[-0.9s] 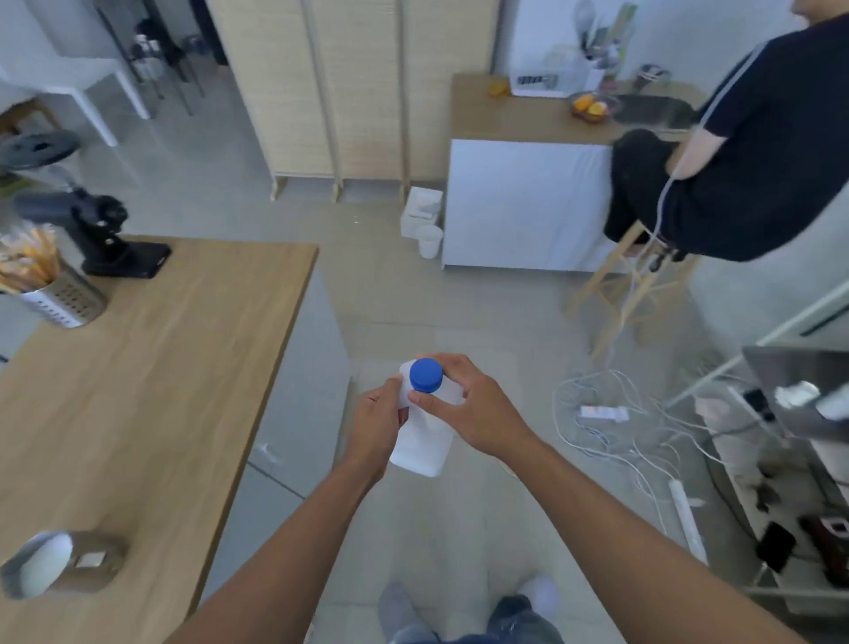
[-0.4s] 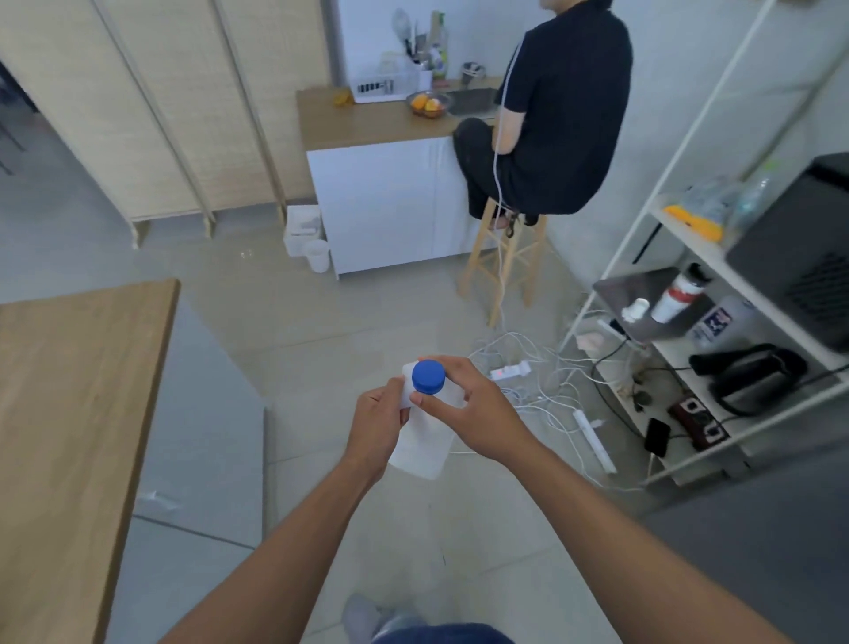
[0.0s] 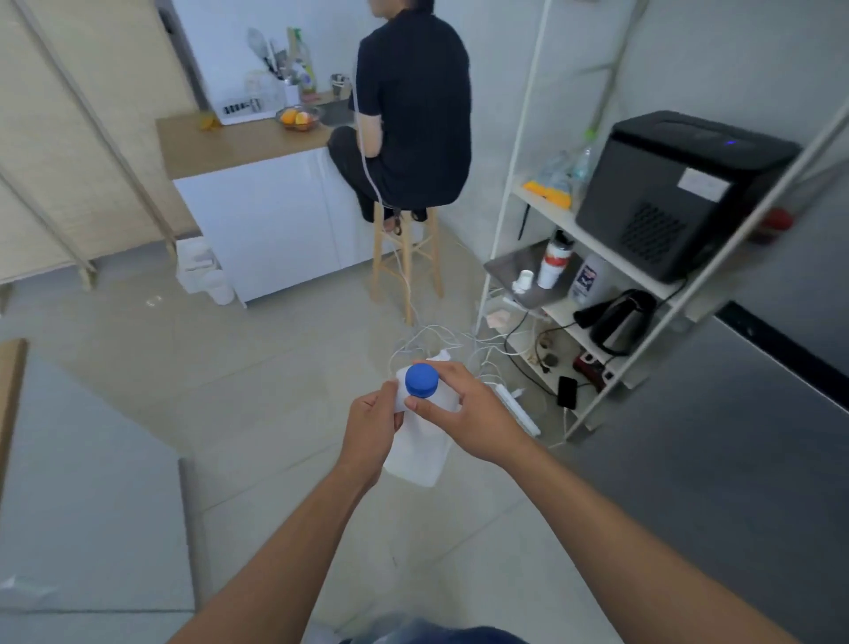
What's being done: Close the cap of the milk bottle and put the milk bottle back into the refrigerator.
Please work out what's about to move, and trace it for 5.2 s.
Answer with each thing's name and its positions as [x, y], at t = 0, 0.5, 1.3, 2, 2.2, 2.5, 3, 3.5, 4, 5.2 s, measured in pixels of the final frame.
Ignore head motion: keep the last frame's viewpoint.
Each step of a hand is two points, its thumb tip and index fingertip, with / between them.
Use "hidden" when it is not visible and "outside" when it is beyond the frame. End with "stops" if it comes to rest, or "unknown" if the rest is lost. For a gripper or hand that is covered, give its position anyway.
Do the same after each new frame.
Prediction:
white milk bottle with blue cap: [421, 430] [569, 431] [633, 347] [611, 326] [608, 340] [627, 375] [654, 452] [654, 557] [685, 583] hidden
grey lower refrigerator door: [723, 478] [723, 478] [723, 478] [748, 393] [738, 415] [761, 461] [791, 584] outside outside outside
left hand: [393, 386]/[394, 415] [549, 376]/[553, 403] [640, 303]/[625, 317] [633, 291]/[615, 299] [632, 312]/[617, 325] [657, 345]/[643, 362] [702, 441]/[660, 462] [684, 536]/[659, 551] [689, 543]/[680, 564] outside
right hand: [410, 399]/[414, 366] [582, 399]/[595, 361] [732, 323]/[747, 339] [784, 325]/[739, 363] [801, 375]/[745, 410] [831, 446]/[810, 481] outside outside outside outside

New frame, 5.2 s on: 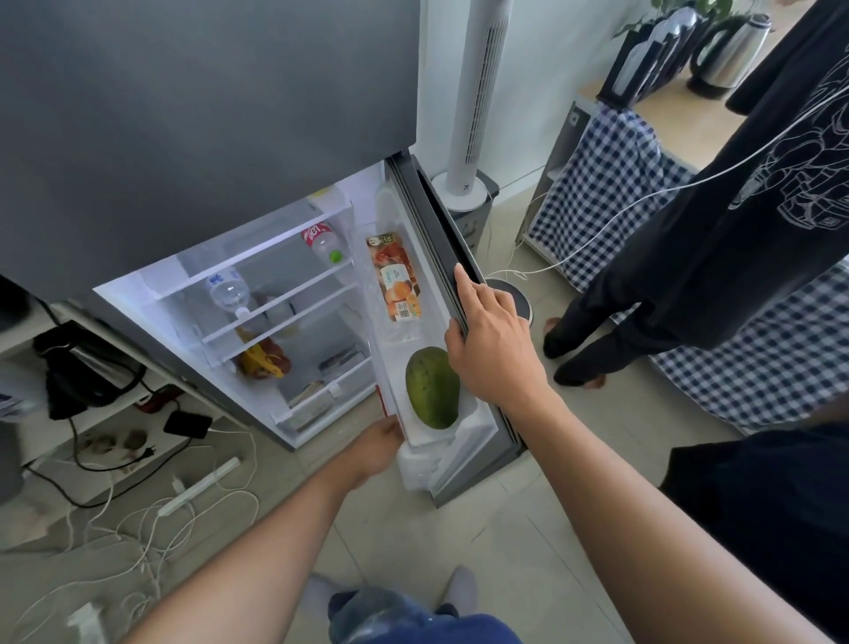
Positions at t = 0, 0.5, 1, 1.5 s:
grey lower refrigerator door: [438, 345] [418, 355] [358, 352] [307, 356]
left hand: [420, 424]/[430, 418] [336, 372]/[343, 356] [363, 447]/[376, 413] [243, 425]/[216, 368]
right hand: [457, 320]/[468, 263] [399, 300]/[436, 248] [322, 304]/[380, 259] [263, 321]/[298, 268]

